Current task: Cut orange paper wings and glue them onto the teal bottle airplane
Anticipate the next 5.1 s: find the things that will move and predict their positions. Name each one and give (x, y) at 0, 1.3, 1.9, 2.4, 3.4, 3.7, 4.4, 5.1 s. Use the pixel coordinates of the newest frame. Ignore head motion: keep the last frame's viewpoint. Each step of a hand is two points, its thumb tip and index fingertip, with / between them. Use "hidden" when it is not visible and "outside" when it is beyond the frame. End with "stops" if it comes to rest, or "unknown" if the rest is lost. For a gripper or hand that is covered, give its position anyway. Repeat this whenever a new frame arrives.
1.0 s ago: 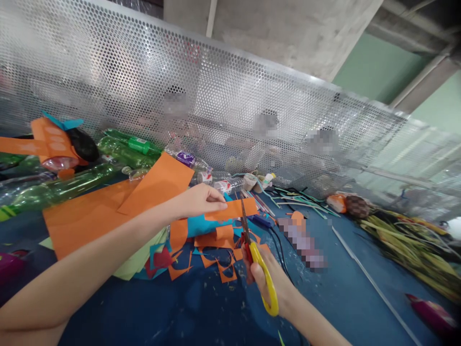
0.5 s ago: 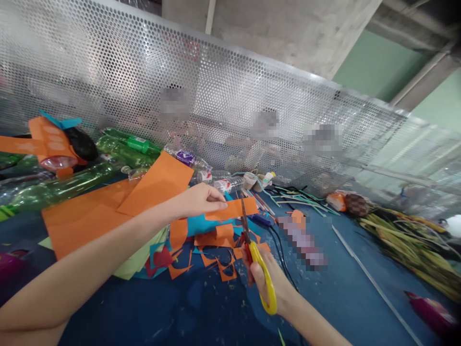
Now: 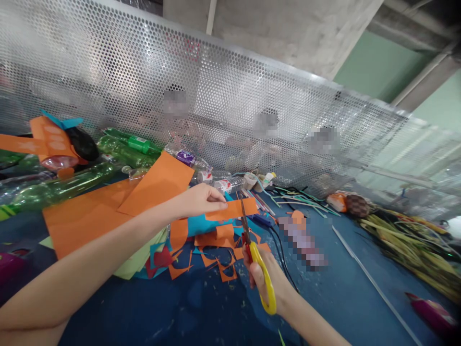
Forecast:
red and yellow handled scissors: hidden (250, 250) (249, 250) (249, 250) (249, 249) (250, 248) (248, 250) (225, 289)
short orange paper strip: (229, 210) (228, 210) (228, 210) (227, 210) (226, 211) (226, 211) (215, 200) (218, 214)
left hand: (227, 207)/(225, 213) (227, 208)/(225, 213) (227, 207)/(224, 213) (227, 208)/(224, 213) (230, 206)/(229, 206) (228, 211)/(229, 206) (217, 198)/(217, 196) (222, 209)/(222, 208)

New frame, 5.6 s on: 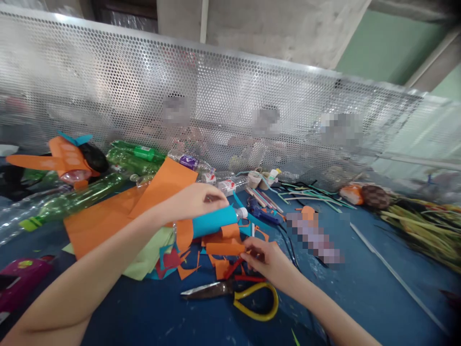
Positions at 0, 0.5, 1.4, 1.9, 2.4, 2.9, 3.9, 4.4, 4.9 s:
short orange paper strip: (225, 249) (227, 247) (247, 231) (240, 249) stops
teal bottle airplane: (210, 223) (210, 222) (224, 223) (229, 216) (226, 212) (227, 213) (216, 195) (225, 210) (223, 215)
blue hot glue gun: (266, 214) (266, 214) (266, 214) (266, 214) (266, 214) (271, 214) (294, 202) (287, 210) (267, 224)
left hand: (226, 205)/(226, 208) (185, 211)/(195, 205) (200, 246)/(220, 210) (205, 229)/(208, 202) (205, 222)/(200, 190) (207, 224)/(207, 201) (200, 205)/(199, 196) (207, 225)/(204, 203) (206, 234)/(205, 204)
right hand: (243, 254)/(244, 255) (245, 252)/(246, 255) (263, 231)/(264, 230) (259, 238)/(263, 246) (272, 225)/(268, 214) (274, 223)/(271, 210) (287, 210)/(285, 212) (273, 216)/(270, 216) (254, 231)/(255, 240)

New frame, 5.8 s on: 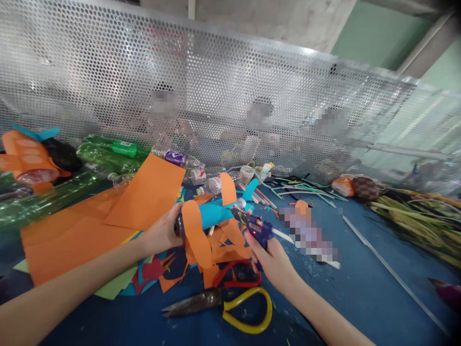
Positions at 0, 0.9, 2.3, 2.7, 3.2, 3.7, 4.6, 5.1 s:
teal bottle airplane: (212, 214) (213, 215) (214, 214) (213, 214) (213, 215) (214, 214) (212, 211) (204, 195)
blue hot glue gun: (257, 227) (258, 228) (256, 229) (254, 232) (257, 225) (249, 236) (257, 226) (263, 233)
left hand: (190, 237)/(192, 206) (192, 237)/(195, 209) (190, 237)/(195, 209) (191, 238)/(194, 210) (191, 237)/(194, 210) (192, 238)/(194, 209) (189, 235)/(192, 201) (186, 215)/(180, 188)
right hand: (244, 233)/(249, 251) (246, 233)/(252, 255) (246, 233)/(250, 249) (243, 239)/(248, 258) (247, 230)/(254, 251) (238, 243)/(243, 262) (246, 232)/(251, 250) (271, 244)/(268, 234)

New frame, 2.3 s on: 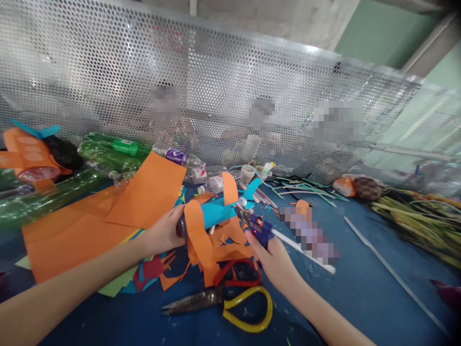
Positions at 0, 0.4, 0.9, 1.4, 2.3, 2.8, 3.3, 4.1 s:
short orange paper strip: (230, 252) (230, 252) (230, 252) (230, 252) (230, 252) (230, 252) (230, 252) (248, 240)
teal bottle airplane: (215, 213) (214, 213) (214, 213) (215, 213) (213, 210) (205, 194) (207, 195) (215, 208)
blue hot glue gun: (258, 228) (255, 231) (259, 224) (250, 235) (258, 225) (264, 232) (259, 245) (259, 245)
left hand: (191, 235)/(196, 208) (192, 236)/(195, 209) (192, 236)/(195, 208) (193, 236)/(195, 207) (190, 233)/(193, 200) (187, 213)/(181, 187) (184, 214)/(183, 193) (189, 229)/(186, 193)
right hand: (247, 232)/(251, 248) (244, 238)/(248, 257) (248, 230)/(255, 250) (239, 242)/(244, 261) (247, 231)/(251, 249) (272, 243)/(269, 233) (242, 254)/(245, 247) (256, 226)/(253, 222)

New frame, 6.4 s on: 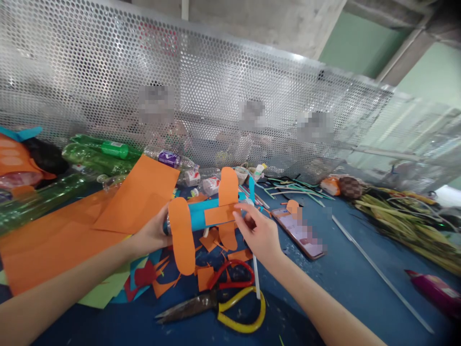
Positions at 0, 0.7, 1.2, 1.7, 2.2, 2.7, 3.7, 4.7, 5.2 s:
short orange paper strip: (221, 214) (220, 218) (221, 218) (219, 208) (212, 198) (208, 196) (213, 202) stops
blue hot glue gun: (251, 246) (251, 246) (251, 246) (256, 244) (259, 242) (274, 226) (248, 213) (242, 218) (243, 218)
left hand: (185, 238)/(183, 202) (186, 239)/(186, 203) (186, 242)/(187, 204) (185, 234)/(182, 196) (182, 227)/(173, 188) unknown
right hand: (237, 215)/(234, 209) (231, 223)/(225, 213) (225, 231)/(210, 220) (229, 225)/(222, 216) (277, 247)/(266, 237) (280, 241)/(271, 229) (235, 214)/(240, 230) (231, 219)/(238, 237) (231, 221)/(233, 234)

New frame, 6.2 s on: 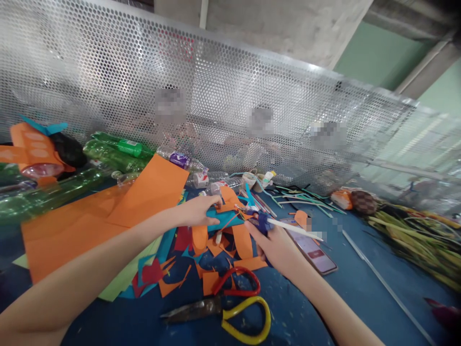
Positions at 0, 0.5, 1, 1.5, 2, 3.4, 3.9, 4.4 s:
blue hot glue gun: (258, 222) (267, 217) (271, 215) (271, 254) (275, 264) (275, 264) (275, 264) hidden
left hand: (218, 222)/(221, 210) (217, 221)/(220, 210) (217, 221)/(220, 210) (214, 219)/(219, 209) (210, 216)/(215, 206) (212, 219)/(219, 209) (213, 221)/(218, 215) (222, 220)/(217, 219)
right hand: (246, 224)/(252, 240) (256, 217)/(261, 234) (260, 217)/(263, 232) (285, 272)/(281, 254) (264, 230)/(258, 218) (242, 214)/(230, 206) (245, 217)/(233, 214) (229, 218)/(231, 214)

